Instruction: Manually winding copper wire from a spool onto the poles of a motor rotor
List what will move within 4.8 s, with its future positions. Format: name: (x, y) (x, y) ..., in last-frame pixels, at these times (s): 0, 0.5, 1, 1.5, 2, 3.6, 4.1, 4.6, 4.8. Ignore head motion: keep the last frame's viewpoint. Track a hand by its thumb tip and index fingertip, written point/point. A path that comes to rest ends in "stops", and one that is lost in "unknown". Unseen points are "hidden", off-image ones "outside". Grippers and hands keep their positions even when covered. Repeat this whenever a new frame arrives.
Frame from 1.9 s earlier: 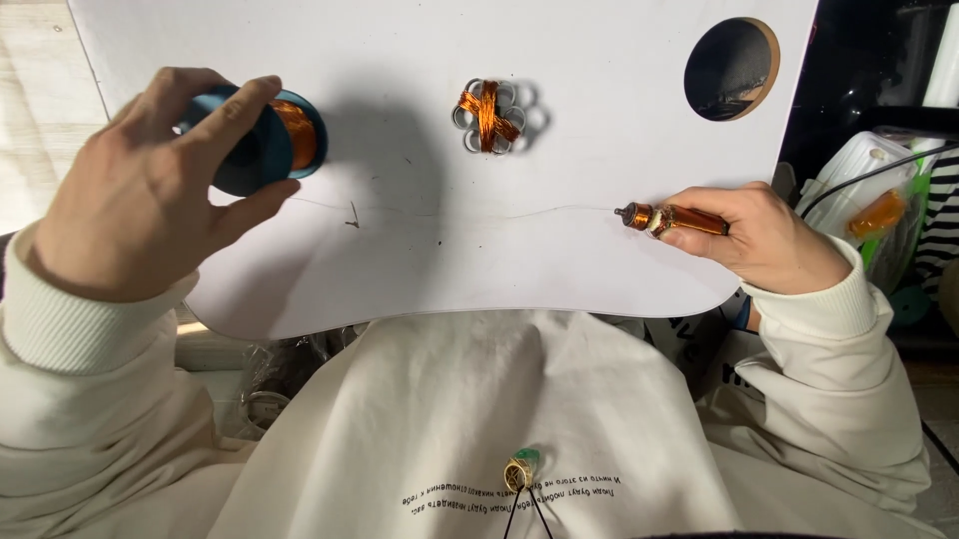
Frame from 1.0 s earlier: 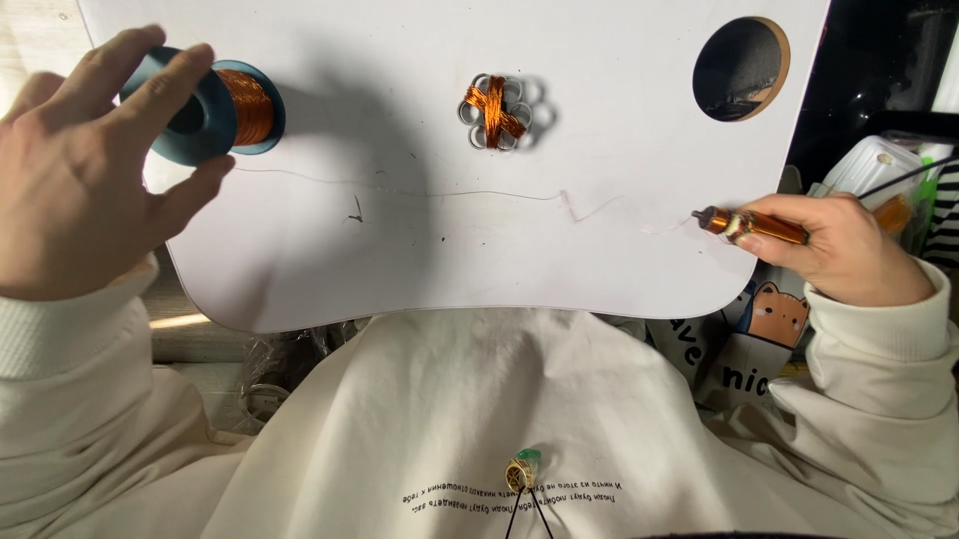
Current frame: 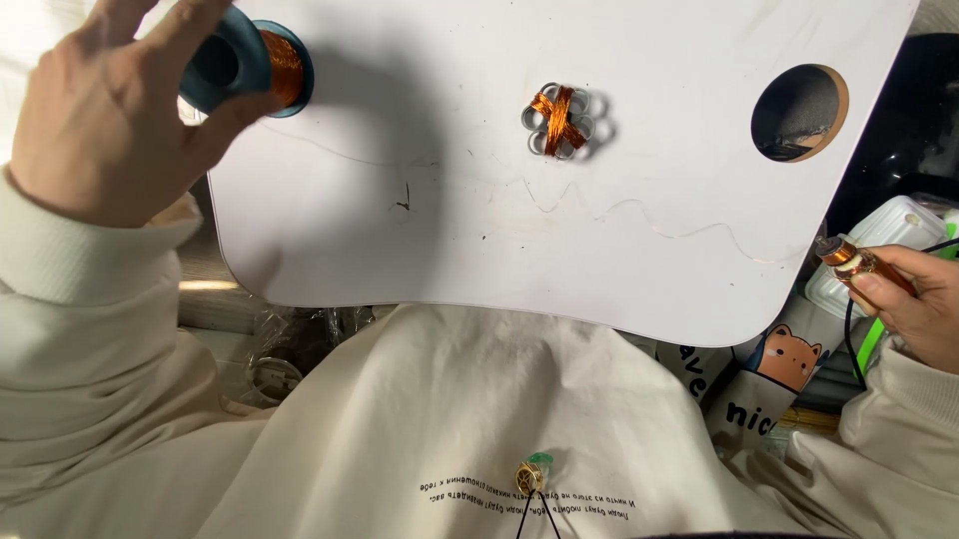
blue spool of copper wire: (252, 66) (233, 72) (233, 48) (241, 56) (257, 46) hidden (289, 58) (295, 55) (288, 50)
copper-wound motor rotor: (860, 266) (859, 263) (876, 264) (842, 264) (822, 263) (790, 260) stops
left hand: (249, 104)/outside (240, 97)/(219, 4) (253, 91)/outside (284, 74)/outside (289, 51)/outside unknown
right hand: (859, 277)/(841, 262) (864, 271)/(843, 261) (872, 270)/(853, 258) (849, 277)/(829, 260) (827, 274)/(811, 261) (782, 282)/(773, 259) stops

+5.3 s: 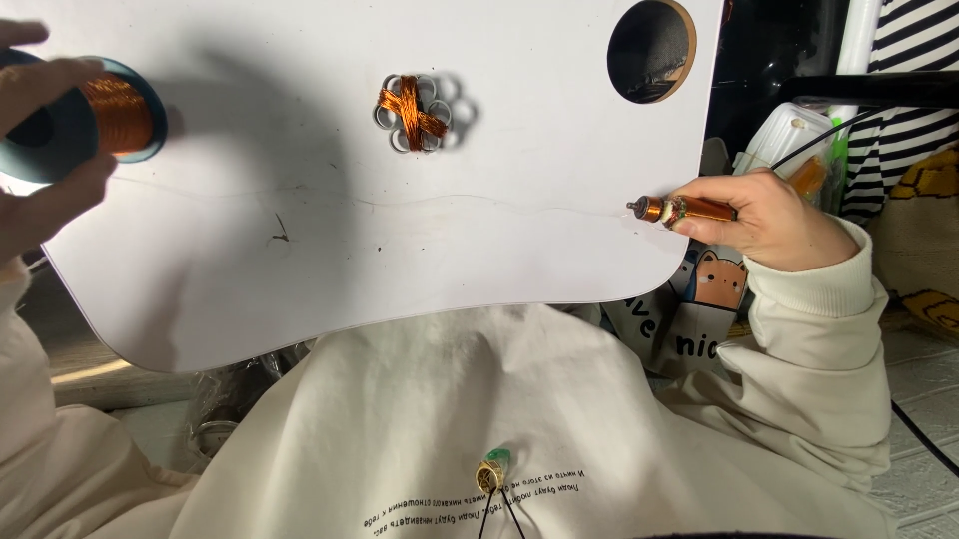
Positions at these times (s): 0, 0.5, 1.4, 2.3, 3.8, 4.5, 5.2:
blue spool of copper wire: (81, 117) (69, 116) (64, 158) stops
copper-wound motor rotor: (680, 210) (674, 216) (643, 186) (602, 183) (425, 221) (492, 225) (563, 143)
left hand: (89, 168)/(90, 77) (77, 172)/(52, 57) (331, 220)/(321, 150) (541, 247)/(513, 224) (433, 314)/(338, 177) unknown
right hand: (682, 230)/(663, 213) (679, 237)/(662, 215) (634, 213)/(628, 179) (647, 201)/(561, 168) (486, 315)/(402, 135) (558, 272)/(454, 155) (668, 193)/(457, 125)

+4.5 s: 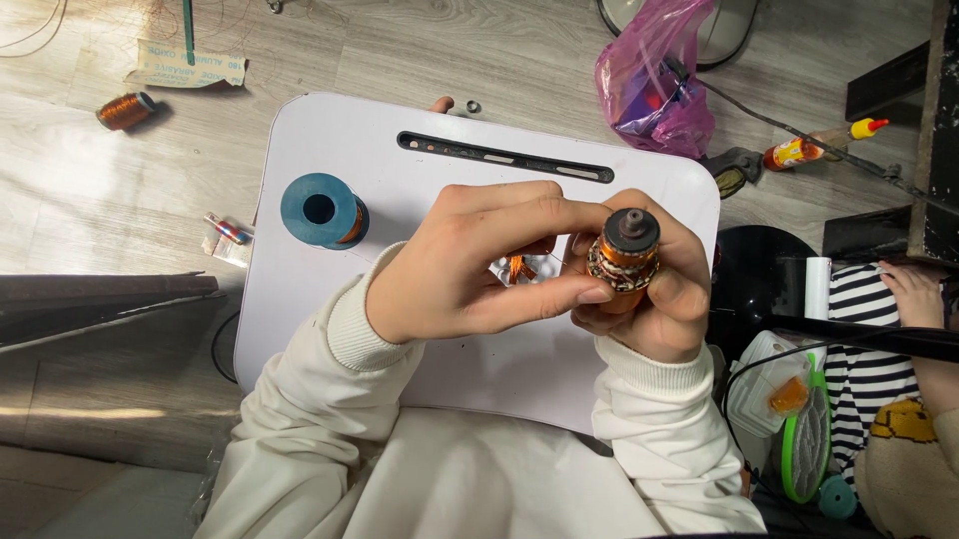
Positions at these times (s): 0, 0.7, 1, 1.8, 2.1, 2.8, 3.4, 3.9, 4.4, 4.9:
copper-wound motor rotor: (622, 264) (657, 236) (671, 245) (673, 255) (665, 260) (638, 276) (642, 274) (634, 275) (638, 272) (651, 261)
left hand: (596, 294)/(614, 235) (584, 254)/(592, 246) (573, 244)/(579, 239) (553, 199)/(535, 205) (549, 236)/(567, 185) (585, 270)/(576, 259) (586, 266)/(568, 261) (586, 275)/(624, 223) (583, 281)/(618, 230) (598, 287)/(593, 270)
right hand: (655, 275)/(602, 239) (697, 249)/(606, 228) (710, 257)/(619, 253) (709, 252)/(622, 276) (703, 252)/(617, 283) (683, 280)/(598, 268) (694, 274)/(605, 251) (677, 257)/(589, 262) (683, 254)/(587, 274) (696, 260)/(627, 227)

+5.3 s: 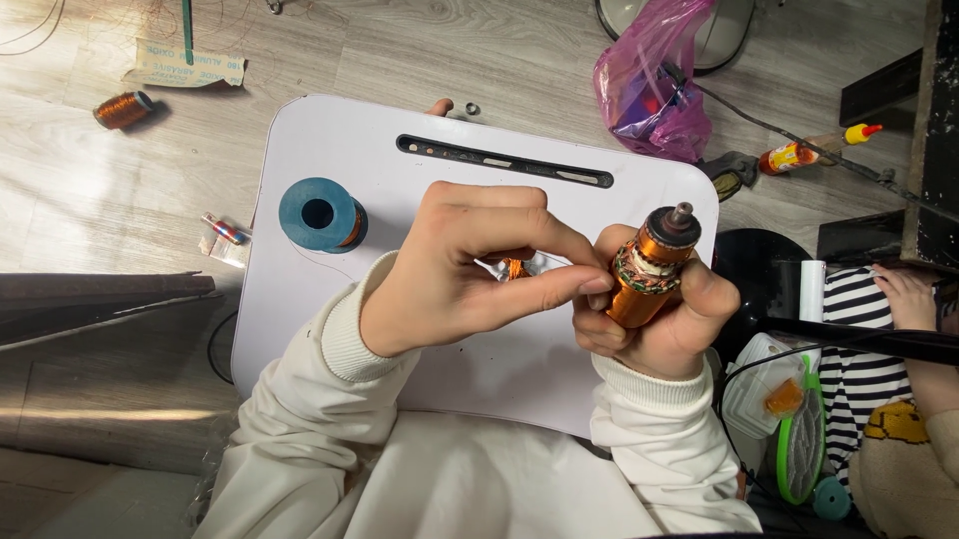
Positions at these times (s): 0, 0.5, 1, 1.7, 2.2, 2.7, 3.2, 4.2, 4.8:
copper-wound motor rotor: (650, 268) (646, 268) (623, 285) (619, 231) (632, 250) (630, 263) (613, 247) (634, 257) (616, 249)
left hand: (587, 287)/(589, 273) (596, 278)/(583, 268) (583, 299)/(610, 276) (610, 257)/(616, 200) (606, 277)/(616, 221) (609, 296)/(623, 234) (613, 277)/(606, 210) (612, 287)/(615, 231) (608, 286)/(614, 219)
right hand: (708, 273)/(616, 260) (682, 265)/(605, 297) (669, 263)/(588, 310) (652, 246)/(592, 221) (657, 274)/(591, 244) (640, 297)/(593, 261) (636, 280)/(581, 229) (654, 288)/(582, 266) (646, 277)/(575, 246)

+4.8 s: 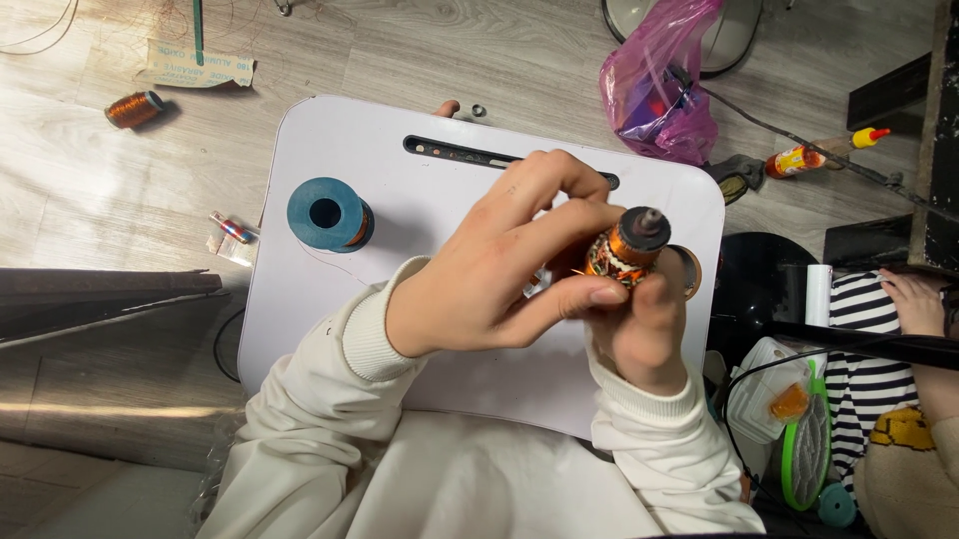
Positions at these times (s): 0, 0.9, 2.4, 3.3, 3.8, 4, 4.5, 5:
copper-wound motor rotor: (625, 255) (648, 264) (633, 245) (630, 235) (627, 227) (632, 227) (656, 246) (663, 260)
left hand: (617, 292)/(623, 225) (607, 288)/(598, 274) (602, 316)/(584, 296) (600, 341)/(580, 329) (586, 356)/(577, 344) (588, 361)/(574, 347) (571, 306)/(553, 295) (569, 283)/(556, 279)
right hand: (655, 283)/(584, 252) (693, 284)/(618, 267) (670, 260)/(586, 259) (658, 257)/(596, 238) (641, 261)/(589, 213) (636, 264)/(603, 212) (670, 283)/(620, 232) (686, 297)/(621, 254)

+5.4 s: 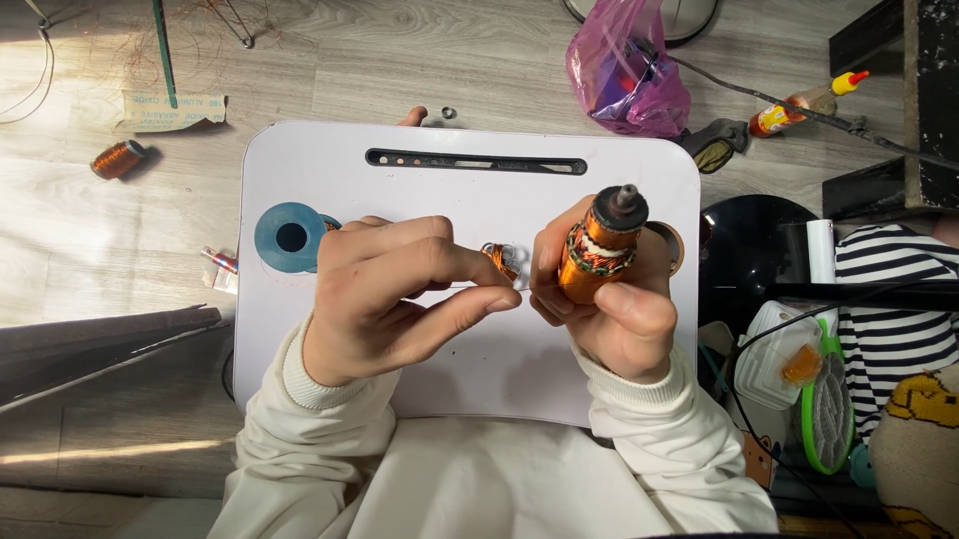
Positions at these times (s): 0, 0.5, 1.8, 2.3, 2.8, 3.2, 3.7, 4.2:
copper-wound motor rotor: (602, 246) (610, 239) (594, 269) (588, 272) (594, 279) (596, 289) (596, 290) (588, 297)
left hand: (517, 297)/(497, 288) (515, 302)/(492, 289) (499, 285)/(481, 280) (502, 273)/(488, 269) (518, 280)/(501, 275) (523, 291)/(511, 283) (526, 292)/(514, 284) (529, 296)/(522, 286)
right hand: (607, 296)/(553, 254) (616, 283)/(557, 233) (622, 296)/(541, 266) (620, 290)/(541, 275) (618, 317)/(540, 283) (619, 331)/(546, 304) (617, 330)/(545, 308) (624, 328)/(540, 299)

